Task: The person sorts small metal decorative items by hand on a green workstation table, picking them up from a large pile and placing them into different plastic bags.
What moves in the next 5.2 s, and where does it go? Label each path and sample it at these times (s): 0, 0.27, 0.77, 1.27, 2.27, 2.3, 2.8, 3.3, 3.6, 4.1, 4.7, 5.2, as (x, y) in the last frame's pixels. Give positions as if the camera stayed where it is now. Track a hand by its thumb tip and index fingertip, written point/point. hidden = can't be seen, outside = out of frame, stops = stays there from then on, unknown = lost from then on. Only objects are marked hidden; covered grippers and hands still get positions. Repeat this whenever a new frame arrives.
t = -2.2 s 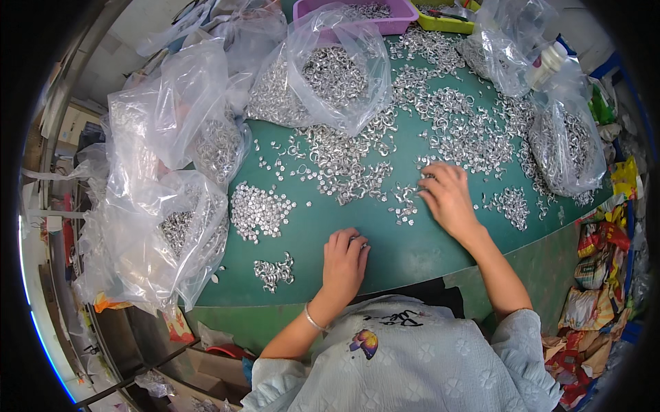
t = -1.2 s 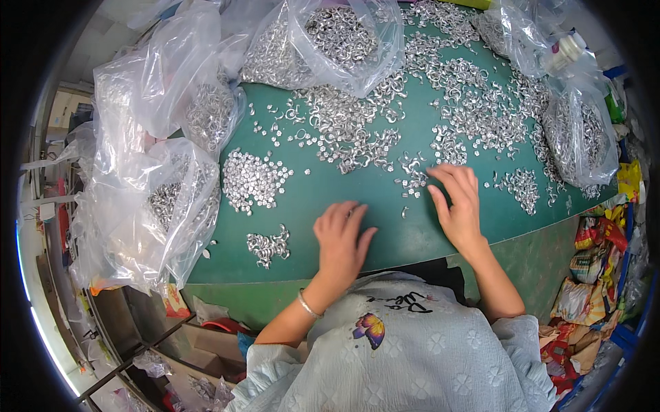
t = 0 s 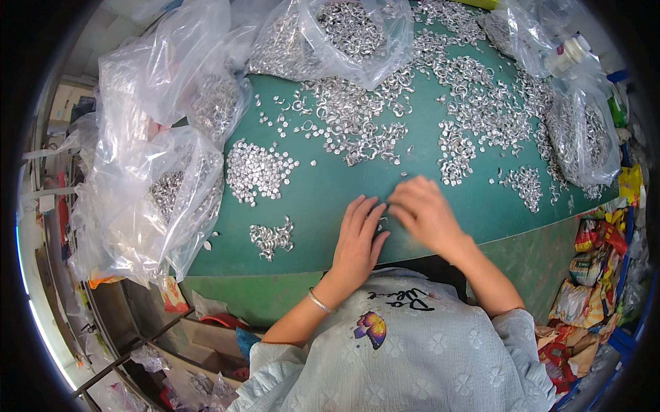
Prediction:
bunch of curved silver metal pieces: (381, 221) (374, 215) (354, 217) (347, 217) (303, 222) (302, 223) (283, 225) (287, 233) hidden hidden hidden hidden
left hand: (381, 230)/(383, 207) (373, 227)/(373, 212) (360, 230)/(354, 204) (344, 229)/(342, 205) (374, 229)/(376, 208) (375, 229)/(378, 210) (309, 235)/(310, 225) (351, 179)/(355, 154) (350, 181)/(348, 164) (379, 224)/(380, 205) (361, 225)/(367, 208) (365, 226)/(369, 211)
right hand: (399, 206)/(398, 200) (418, 158)/(416, 153) (387, 222)/(386, 210) (358, 210)/(359, 200) (392, 188)/(393, 184) (394, 183)/(396, 179) (369, 147)/(376, 118) (428, 162)/(422, 153) (405, 160)/(403, 147) (404, 193)/(405, 186) (409, 208)/(411, 203) (424, 170)/(424, 162)

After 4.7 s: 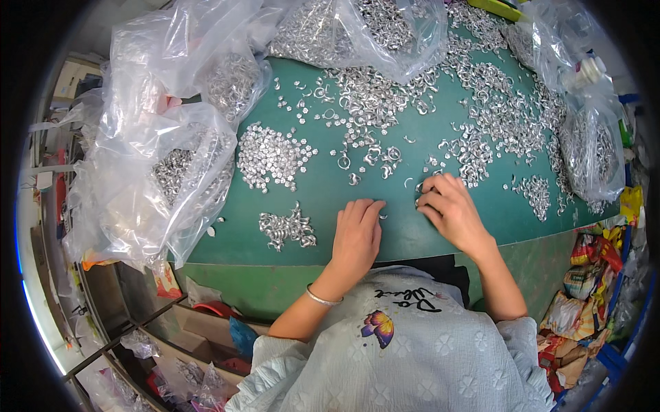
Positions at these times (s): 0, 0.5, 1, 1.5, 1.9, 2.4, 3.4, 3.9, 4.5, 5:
left hand: (375, 220)/(383, 204) (378, 221)/(384, 206) (394, 230)/(398, 208) (387, 231)/(392, 206) (370, 226)/(375, 218) (351, 235)/(349, 216) (334, 236)/(336, 217) (327, 230)/(324, 214) (368, 212)/(369, 187) (397, 178)/(407, 167)
right hand: (424, 206)/(426, 202) (441, 170)/(442, 162) (415, 212)/(417, 195) (417, 209)/(421, 197) (437, 214)/(442, 210) (511, 206)/(517, 207) (357, 216)/(362, 213) (354, 233)/(353, 220) (514, 197)/(520, 189) (418, 184)/(416, 168)

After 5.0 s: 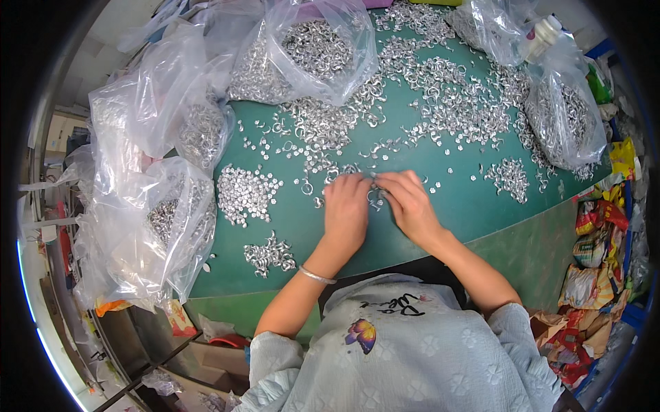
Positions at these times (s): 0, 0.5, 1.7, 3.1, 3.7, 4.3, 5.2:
left hand: (363, 193)/(370, 180) (372, 205)/(378, 186) (371, 232)/(365, 210) (349, 243)/(350, 234) (348, 243)/(348, 235) (367, 242)/(372, 227) (352, 230)/(358, 210)
right hand: (385, 194)/(379, 179) (440, 158)/(431, 144) (406, 204)/(405, 195) (363, 242)/(358, 229) (370, 241)/(370, 232) (406, 194)/(404, 184) (365, 248)/(362, 237)

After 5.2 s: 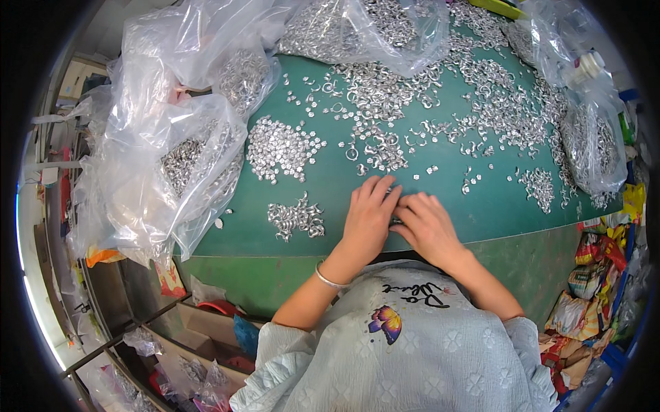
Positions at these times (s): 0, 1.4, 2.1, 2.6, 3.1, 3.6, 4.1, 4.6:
left hand: (386, 206)/(397, 186) (419, 233)/(423, 215) (342, 218)/(339, 205) (330, 211)/(325, 193) (434, 177)/(444, 158) (429, 141)/(434, 125) (423, 143)/(426, 127) (410, 148)/(415, 132)
right hand: (396, 227)/(397, 214) (462, 196)/(469, 192) (511, 199)/(518, 198) (518, 178)/(524, 169) (470, 155)/(474, 147) (463, 164)/(466, 157) (472, 158)/(476, 154) (444, 182)/(448, 180)

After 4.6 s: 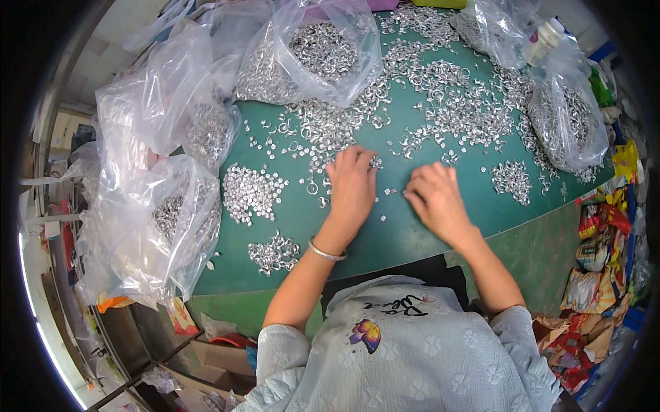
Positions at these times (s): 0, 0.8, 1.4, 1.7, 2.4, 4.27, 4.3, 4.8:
bunch of flat silver discs: hidden hidden (430, 185) (430, 185) (447, 180) (402, 181) stops
left hand: (371, 170)/(372, 154) (390, 224)/(387, 204) (369, 229)/(382, 207) (363, 233)/(374, 215) (434, 200)/(441, 182) (403, 208)/(408, 190) (402, 208)/(407, 189) (375, 222)/(372, 198)
right hand: (409, 197)/(411, 195) (415, 196)/(418, 192) (411, 242)/(409, 230) (483, 199)/(487, 192) (457, 183)/(460, 180) (488, 178)/(488, 174) (489, 180)/(490, 175) (441, 197)/(444, 184)

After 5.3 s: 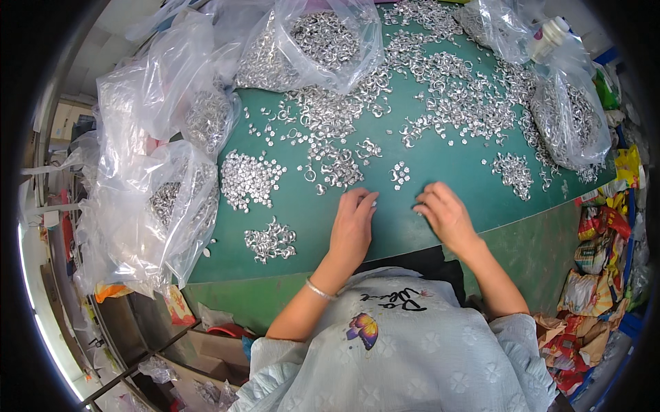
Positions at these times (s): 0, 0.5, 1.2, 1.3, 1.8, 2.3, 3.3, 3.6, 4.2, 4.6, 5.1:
small silver metal piece: hidden hidden (422, 189) (425, 188) (557, 114) hidden hidden hidden hidden hidden hidden
left hand: (372, 210)/(375, 194) (386, 234)/(392, 215) (399, 223)/(407, 200) (396, 223)/(402, 202) (301, 236)/(299, 225) (334, 199)/(328, 179) (344, 207)/(338, 188) (331, 220)/(322, 198) (333, 235)/(328, 217) (331, 235)/(327, 225) (330, 233)/(320, 218)
right hand: (416, 209)/(423, 201) (401, 182)/(397, 167) (427, 192)/(423, 184) (430, 189)/(426, 183) (551, 114)/(553, 109) (359, 201)/(343, 161) (373, 181)/(369, 168) (370, 189)/(362, 178) (353, 212)/(342, 197) (353, 204)/(346, 192) (348, 227)/(343, 217)

